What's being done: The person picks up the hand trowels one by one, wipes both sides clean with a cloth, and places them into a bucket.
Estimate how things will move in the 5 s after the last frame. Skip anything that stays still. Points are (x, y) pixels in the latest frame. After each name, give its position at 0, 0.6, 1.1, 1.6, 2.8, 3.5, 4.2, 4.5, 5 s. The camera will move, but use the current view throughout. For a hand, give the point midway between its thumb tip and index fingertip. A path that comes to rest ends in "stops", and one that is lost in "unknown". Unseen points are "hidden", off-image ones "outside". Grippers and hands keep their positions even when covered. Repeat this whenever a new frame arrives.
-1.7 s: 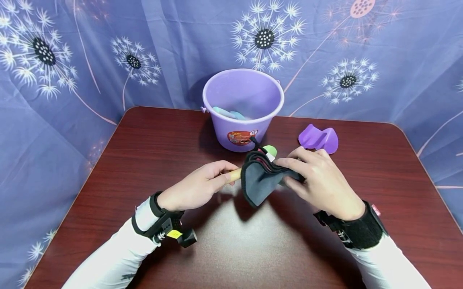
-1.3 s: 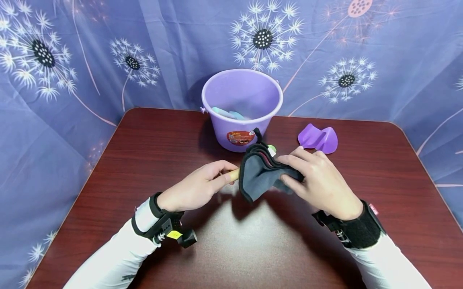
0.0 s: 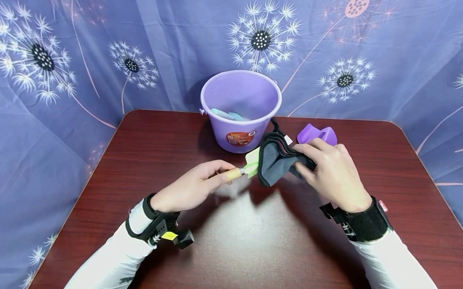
dark grey cloth: (281, 158) (284, 157) (274, 167) (270, 176) (279, 189) (275, 195) (275, 198) (275, 198) (278, 193)
green trowel with wooden handle: (245, 169) (244, 169) (243, 168) (239, 163) (220, 107) (239, 104) (241, 118) (240, 117) (236, 117)
left hand: (239, 174) (237, 175) (235, 174) (230, 169) (214, 113) (231, 106) (237, 115) (238, 116) (246, 93)
right hand: (297, 155) (303, 153) (290, 164) (286, 171) (295, 183) (293, 190) (293, 193) (295, 193) (296, 189)

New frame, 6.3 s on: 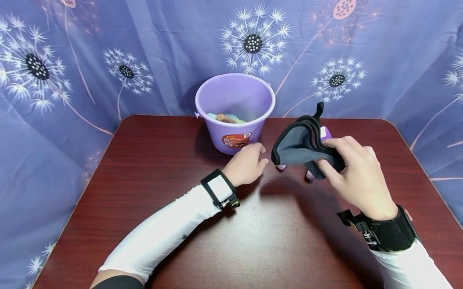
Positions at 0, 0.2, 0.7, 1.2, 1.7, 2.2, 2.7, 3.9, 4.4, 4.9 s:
dark grey cloth: (305, 145) (307, 142) (309, 140) (308, 141) (307, 143) (300, 149) (278, 159) (257, 166) (269, 154) (277, 149)
purple square trowel with pink handle: (282, 167) (282, 167) (279, 164) (276, 162) (273, 159) (260, 160) (243, 159) (238, 166) (246, 159) (247, 157)
left hand: (269, 155) (278, 155) (294, 154) (283, 159) (261, 168) (245, 172) (223, 169) (230, 171) (229, 167) (230, 166)
right hand: (325, 152) (328, 148) (331, 148) (330, 148) (329, 148) (322, 153) (302, 156) (277, 158) (291, 149) (297, 148)

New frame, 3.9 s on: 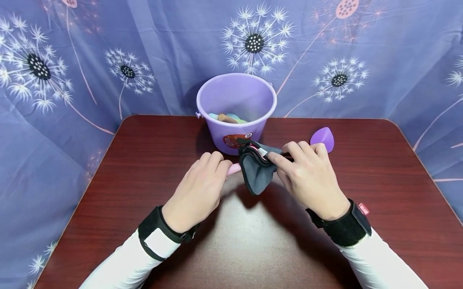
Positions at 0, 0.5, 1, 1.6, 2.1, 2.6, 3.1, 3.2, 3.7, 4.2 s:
dark grey cloth: (258, 166) (270, 155) (278, 149) (264, 159) (256, 162) (257, 161) (266, 158) (269, 157) (277, 156) (274, 162)
purple square trowel with pink handle: (239, 167) (247, 159) (249, 158) (245, 164) (237, 164) (237, 159) (242, 152) (242, 152) (241, 153) (245, 157)
left hand: (231, 172) (230, 168) (231, 167) (234, 169) (235, 166) (230, 163) (224, 161) (224, 161) (223, 163) (228, 165)
right hand: (278, 158) (292, 149) (299, 148) (285, 156) (275, 160) (277, 160) (290, 154) (292, 153) (299, 150) (291, 156)

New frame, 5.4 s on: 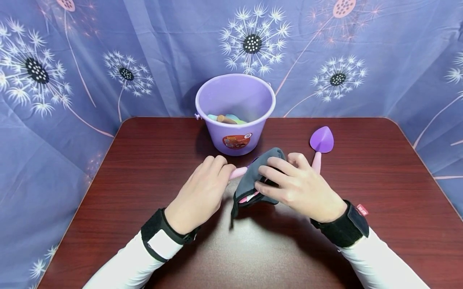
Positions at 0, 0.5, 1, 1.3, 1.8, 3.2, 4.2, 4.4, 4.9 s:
dark grey cloth: (258, 181) (261, 175) (265, 163) (264, 156) (271, 148) (255, 169) (274, 161) (277, 160) (277, 168)
purple square trowel with pink handle: (245, 170) (244, 168) (241, 163) (242, 160) (244, 159) (237, 157) (245, 151) (246, 152) (250, 160)
left hand: (233, 176) (231, 173) (232, 169) (231, 166) (232, 166) (230, 162) (226, 161) (227, 162) (232, 169)
right hand: (266, 183) (270, 170) (284, 154) (290, 150) (290, 151) (277, 168) (294, 156) (299, 155) (298, 163)

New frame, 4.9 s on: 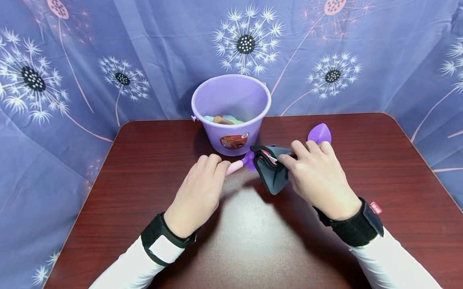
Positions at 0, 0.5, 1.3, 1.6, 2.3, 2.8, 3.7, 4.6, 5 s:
dark grey cloth: (273, 166) (264, 170) (260, 181) (261, 185) (259, 169) (273, 153) (284, 144) (264, 161) (262, 166)
purple square trowel with pink handle: (246, 160) (244, 161) (244, 157) (246, 159) (236, 172) (252, 165) (251, 161) (243, 162) (239, 160)
left hand: (228, 169) (229, 172) (229, 170) (230, 171) (236, 176) (235, 176) (232, 172) (230, 173) (226, 171)
right hand: (294, 161) (282, 164) (281, 174) (280, 176) (281, 157) (297, 144) (307, 139) (284, 154) (277, 159)

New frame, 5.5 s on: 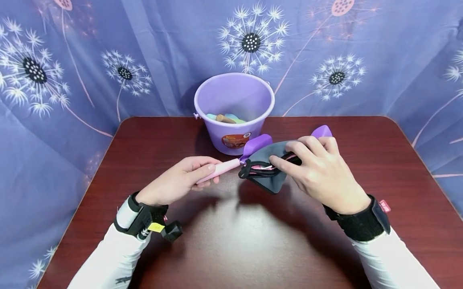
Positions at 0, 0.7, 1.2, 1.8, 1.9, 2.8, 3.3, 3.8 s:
dark grey cloth: (269, 166) (274, 158) (277, 152) (265, 164) (263, 166) (259, 172) (269, 168) (279, 164)
right hand: (282, 159) (289, 149) (296, 149) (283, 162) (281, 163) (278, 166) (286, 162) (297, 158)

